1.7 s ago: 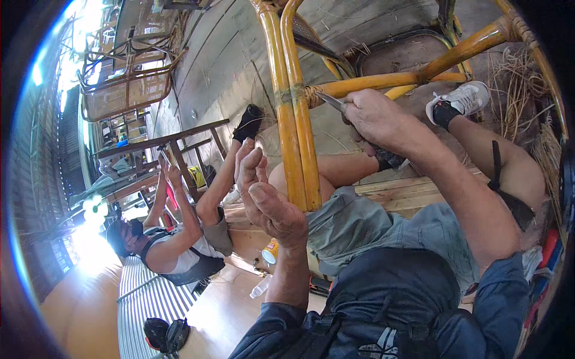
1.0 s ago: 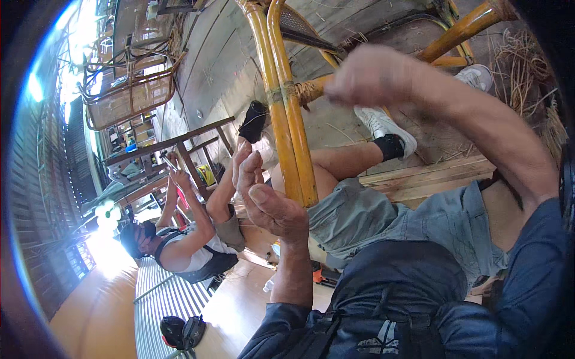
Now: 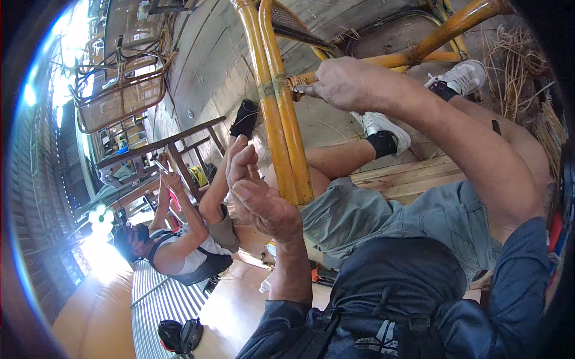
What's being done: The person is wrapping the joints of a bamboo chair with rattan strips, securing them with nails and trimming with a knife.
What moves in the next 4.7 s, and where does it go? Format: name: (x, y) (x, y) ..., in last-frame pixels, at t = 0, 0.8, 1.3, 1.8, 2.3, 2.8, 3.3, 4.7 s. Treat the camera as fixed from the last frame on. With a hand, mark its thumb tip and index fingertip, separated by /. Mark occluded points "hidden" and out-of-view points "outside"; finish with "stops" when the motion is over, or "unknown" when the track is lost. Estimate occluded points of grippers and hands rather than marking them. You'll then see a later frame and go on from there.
yellow bamboo chair: (382, 61) (382, 61) (366, 69) (360, 60) (372, 59) (374, 61) (357, 60) (352, 68)
dark-handled knife: (307, 90) (306, 121) (389, 130) (515, 251) (512, 255) (513, 252) (513, 252) hidden
cutting pliers: hidden hidden hidden hidden (501, 265) (501, 265) (479, 237) (325, 137)
left hand: (234, 188)/(244, 149) (235, 188)/(250, 145) (281, 143)/(272, 115) (285, 82)/(280, 65) (295, 90)/(274, 91) (303, 94)/(279, 100) (279, 92)/(280, 86) (257, 91)/(259, 79)
right hand: (307, 92)/(329, 95) (301, 103)/(305, 122) (382, 109)/(379, 116) (499, 255)/(498, 255) (497, 266)/(505, 264) (495, 266)/(501, 262) (465, 231)/(474, 232) (331, 156)/(331, 150)

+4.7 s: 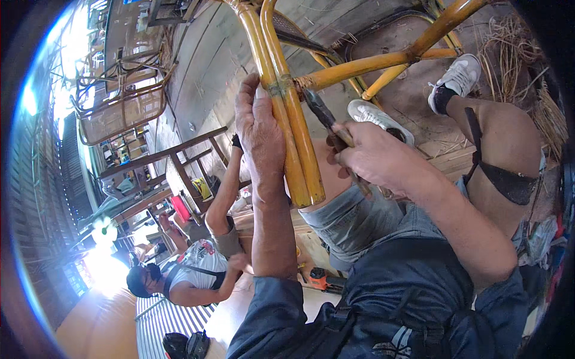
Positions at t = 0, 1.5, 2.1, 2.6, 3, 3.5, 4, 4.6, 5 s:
yellow bamboo chair: (355, 68) (362, 63) (371, 62) stops
cutting pliers: (336, 131) (344, 128) (316, 127) (320, 121) (330, 114) (324, 120) (325, 126) (323, 129) (354, 121)
left hand: (264, 90)/(264, 80) (271, 87)/(267, 72) (278, 82)/(275, 65) (275, 87)/(271, 69) (276, 89)/(271, 71) (317, 89)/(269, 63) (315, 92)/(265, 65) (313, 79)/(268, 67) (262, 74)/(270, 71)
right hand: (340, 155)/(339, 149) (362, 140)/(365, 139) (334, 139)/(335, 141) (337, 134)/(338, 130) (346, 143)/(347, 142) (333, 136)/(334, 130) (326, 153)/(315, 130) (325, 142)/(326, 139) (380, 140)/(379, 140)

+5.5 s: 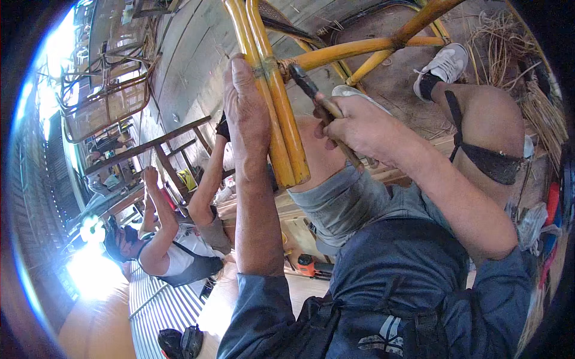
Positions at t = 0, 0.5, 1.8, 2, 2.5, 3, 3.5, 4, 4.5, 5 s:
yellow bamboo chair: (346, 49) (341, 49) (325, 57) (346, 50) (354, 50) (348, 47) (345, 52) (332, 50) (335, 52) (345, 49)
cutting pliers: (325, 105) (315, 93) (322, 84) (351, 81) (406, 130) (482, 232) hidden hidden hidden hidden
hammer with blue wrapped handle: hidden hidden hidden hidden hidden hidden hidden (403, 155) (368, 148) (335, 167)
left hand: (236, 61)/(255, 65) (236, 60)/(250, 62) (251, 61)/(250, 53) (249, 67)/(244, 57) (271, 68)/(267, 54) (259, 63)/(260, 54) (263, 90)/(254, 72) (245, 100)/(273, 108) stops
right hand: (324, 131)/(325, 132) (323, 122)/(327, 127) (333, 115)/(349, 127) (347, 106)/(358, 118) (409, 167)/(402, 169) (471, 232)/(474, 228) (495, 250)/(500, 251) (407, 125)/(393, 139) (368, 92)/(356, 114) (353, 96)/(344, 117)

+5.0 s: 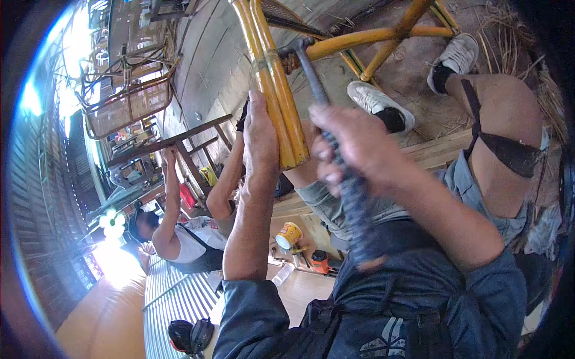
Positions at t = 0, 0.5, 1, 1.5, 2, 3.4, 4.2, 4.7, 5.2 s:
yellow bamboo chair: (346, 40) (348, 40) (340, 42) (341, 42) (345, 40) (337, 41) (344, 39) (323, 41) (346, 33)
hammer with blue wrapped handle: (337, 153) (359, 143) (377, 132) (394, 117) (353, 144) (384, 116) (355, 139) (551, 211) (489, 243)
left hand: (251, 94)/(278, 99) (252, 99)/(277, 103) (250, 95)/(274, 102) (240, 79)/(276, 66) (247, 77)/(276, 65) (241, 79)/(277, 65) (242, 79)/(278, 64) (248, 77)/(253, 67) (252, 74)/(261, 56)
right hand: (350, 82)/(344, 104) (341, 99)/(339, 126) (358, 92)/(350, 117) (391, 65)/(376, 90) (350, 100)/(350, 131) (380, 75)/(369, 107) (344, 110)/(349, 141) (543, 222)/(541, 223) (496, 235)/(502, 232)

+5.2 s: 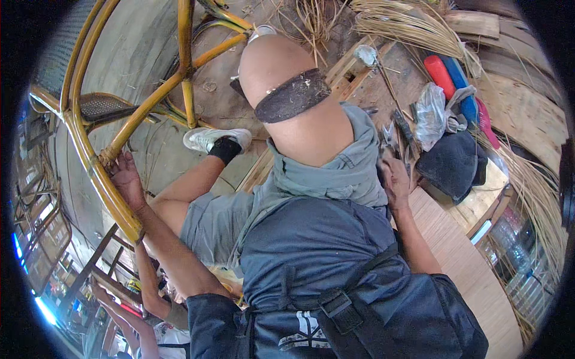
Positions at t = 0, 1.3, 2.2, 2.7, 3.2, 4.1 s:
yellow bamboo chair: (153, 101) (126, 145) (129, 135) (141, 119) (154, 101) (157, 99)
dark-handled knife: (403, 128) (127, 134) (132, 141) (132, 186) (108, 153) (118, 138)
left hand: (102, 179)/(101, 160) (91, 179)/(100, 151) (114, 190)/(119, 165) (112, 196)/(116, 172) (114, 192)/(114, 170) (115, 192)/(115, 167)
right hand: (385, 165)/(390, 158) (131, 127)/(143, 119) (127, 139)/(144, 127) (133, 180)/(142, 165) (113, 160)/(113, 150) (121, 158)/(122, 147)

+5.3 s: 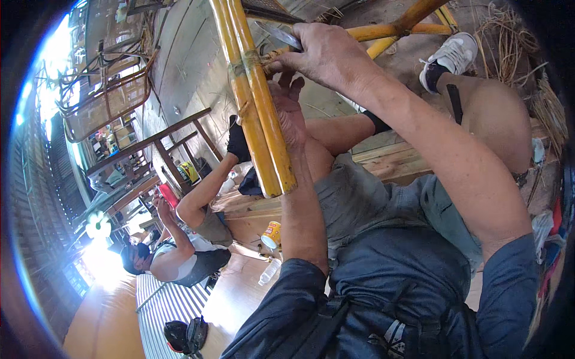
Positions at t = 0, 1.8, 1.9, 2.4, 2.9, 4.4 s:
yellow bamboo chair: (364, 33) (308, 46) (309, 48) (306, 45) (302, 49) (339, 39)
dark-handled knife: (288, 39) (319, 53) (320, 53) (326, 49) (317, 52) (317, 84)
left hand: (271, 89)/(266, 66) (265, 84)/(264, 75) (257, 96)/(257, 85) (254, 116)/(254, 105) (255, 119)/(257, 108) (285, 91)/(282, 83)
right hand: (275, 61)/(295, 47) (323, 47)/(346, 46) (322, 47)/(344, 44) (323, 45)/(344, 44) (322, 44)/(342, 48) (323, 86)/(338, 78)

